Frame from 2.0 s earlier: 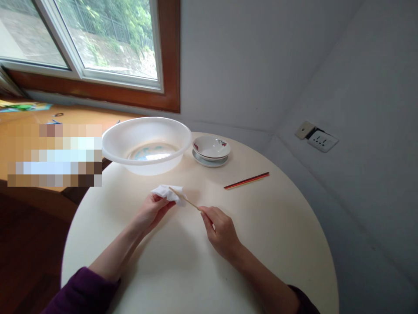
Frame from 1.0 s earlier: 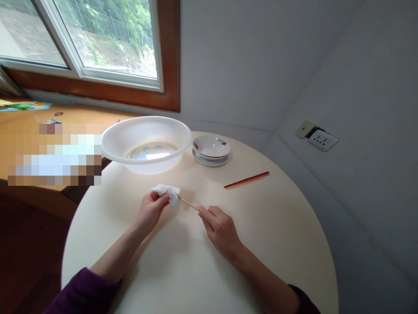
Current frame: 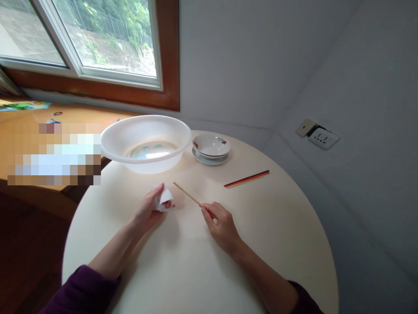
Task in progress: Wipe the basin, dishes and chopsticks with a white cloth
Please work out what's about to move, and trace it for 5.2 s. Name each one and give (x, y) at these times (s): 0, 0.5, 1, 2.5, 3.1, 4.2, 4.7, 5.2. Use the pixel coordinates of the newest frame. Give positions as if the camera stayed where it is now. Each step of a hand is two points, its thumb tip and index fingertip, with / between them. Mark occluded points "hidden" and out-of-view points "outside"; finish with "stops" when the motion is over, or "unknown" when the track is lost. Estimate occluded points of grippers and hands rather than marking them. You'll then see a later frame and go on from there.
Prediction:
white cloth: (165, 200) (167, 205) (164, 207) (163, 209) (163, 208) stops
left hand: (166, 184)/(166, 191) (176, 191)/(176, 194) (172, 188)/(169, 198) (170, 197)/(176, 195) (169, 197)/(173, 197) (170, 197)/(171, 199) (170, 197)/(169, 199) (169, 194)/(168, 197)

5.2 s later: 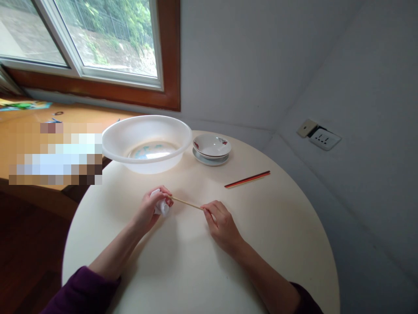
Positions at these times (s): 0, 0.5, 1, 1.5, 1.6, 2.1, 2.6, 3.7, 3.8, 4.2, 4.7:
white cloth: (162, 207) (160, 204) (161, 204) (167, 212) (173, 222) (173, 220) (173, 224) stops
light wooden chopstick: (197, 208) (194, 213) (189, 221) (201, 207) (205, 200) (212, 194) (211, 196) (216, 204) (216, 204) (216, 205) (250, 191)
left hand: (169, 194)/(168, 198) (169, 190)/(168, 193) (170, 188)/(170, 190) (182, 200)/(179, 205) (190, 212)/(186, 217) (191, 213)/(183, 215) (192, 219)/(186, 222) (192, 218)/(187, 222) stops
right hand: (206, 210)/(199, 211) (201, 219)/(193, 212) (200, 230)/(187, 231) (209, 216)/(194, 207) (209, 216)/(196, 201) (214, 211)/(207, 192) (213, 209)/(205, 193) (210, 207)/(208, 206) (209, 208)/(208, 206) (208, 207)/(210, 206) (241, 190)/(243, 192)

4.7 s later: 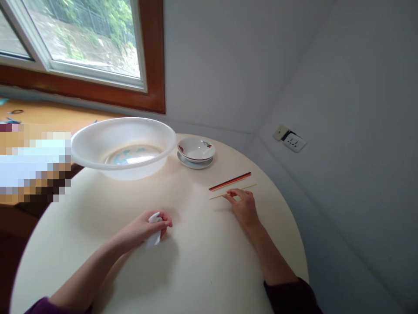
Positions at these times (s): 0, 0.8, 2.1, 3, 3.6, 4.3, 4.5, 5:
white cloth: (154, 233) (155, 230) (155, 231) (155, 231) (155, 232) (158, 224) (162, 225) (175, 219)
left hand: (174, 221)/(170, 227) (176, 219)/(168, 228) (176, 221)/(169, 228) (177, 220)/(169, 228) (176, 221)/(169, 228) (167, 203)/(175, 200) (169, 204)/(178, 197) (180, 213)/(184, 213)
right hand: (224, 192)/(226, 193) (228, 189)/(229, 188) (232, 193)/(232, 188) (229, 192)/(231, 185) (228, 192)/(231, 185) (221, 194)/(216, 188) (181, 222)/(178, 217) (183, 214)/(183, 218)

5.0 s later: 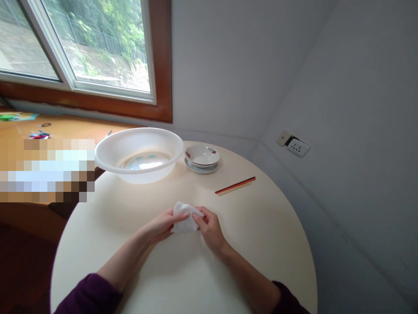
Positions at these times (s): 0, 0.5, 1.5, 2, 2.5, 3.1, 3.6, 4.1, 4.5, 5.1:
white cloth: (185, 218) (209, 206) (260, 209) stops
left hand: (190, 212)/(193, 213) (187, 211)/(183, 216) (176, 217)/(176, 216) (170, 236)/(180, 215) (169, 233)/(178, 213) (174, 221)/(177, 220) (191, 217)/(193, 224) (196, 197)/(198, 198) stops
right hand: (192, 214)/(192, 217) (219, 198)/(217, 200) (205, 226)/(204, 204) unknown

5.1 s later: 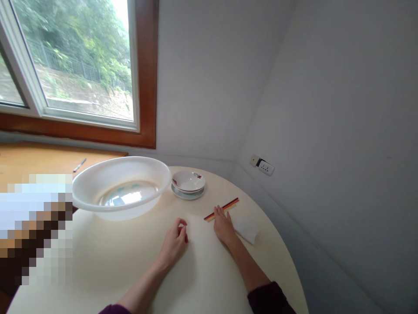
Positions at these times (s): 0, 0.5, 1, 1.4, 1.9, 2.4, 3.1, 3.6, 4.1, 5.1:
light wooden chopstick: (223, 212) (202, 225) (191, 231) (192, 231) (191, 231) (191, 229) (190, 227) (189, 229) stops
bunch of red and brown chopsticks: (222, 208) (199, 220) (192, 224) (192, 224) (191, 226) (191, 225) (189, 224) (187, 228) stops
left hand: (186, 226)/(187, 227) (184, 227)/(186, 229) (183, 237)/(185, 222) (182, 242)/(187, 222) (180, 239)/(187, 225) (179, 238)/(184, 225) (179, 237)/(184, 225) stops
right hand: (218, 220)/(215, 208) (187, 236)/(188, 222) (210, 226)/(203, 210) (209, 224)/(202, 212) (209, 223)/(202, 214) (208, 223)/(201, 217) (201, 225)/(198, 220) (197, 228)/(197, 225) (197, 229)/(198, 226) (197, 230)/(197, 229)

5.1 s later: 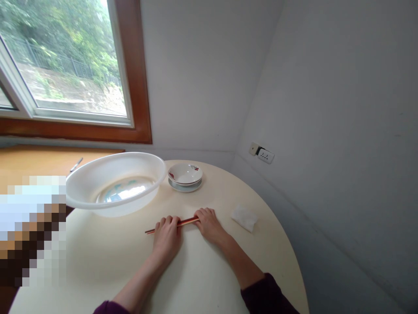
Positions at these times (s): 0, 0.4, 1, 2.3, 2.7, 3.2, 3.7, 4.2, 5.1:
white bowls with red pattern: (185, 174) (185, 174) (185, 174) (185, 174) (186, 174) (209, 158) (228, 181) (227, 184) (222, 185)
right hand: (195, 221)/(194, 220) (194, 221)/(193, 219) (191, 218)/(191, 202) (182, 187)/(186, 185) (183, 186)/(187, 186) (205, 172)/(210, 172) (225, 193)/(229, 194) (224, 196)/(227, 197) (219, 203)/(218, 194)

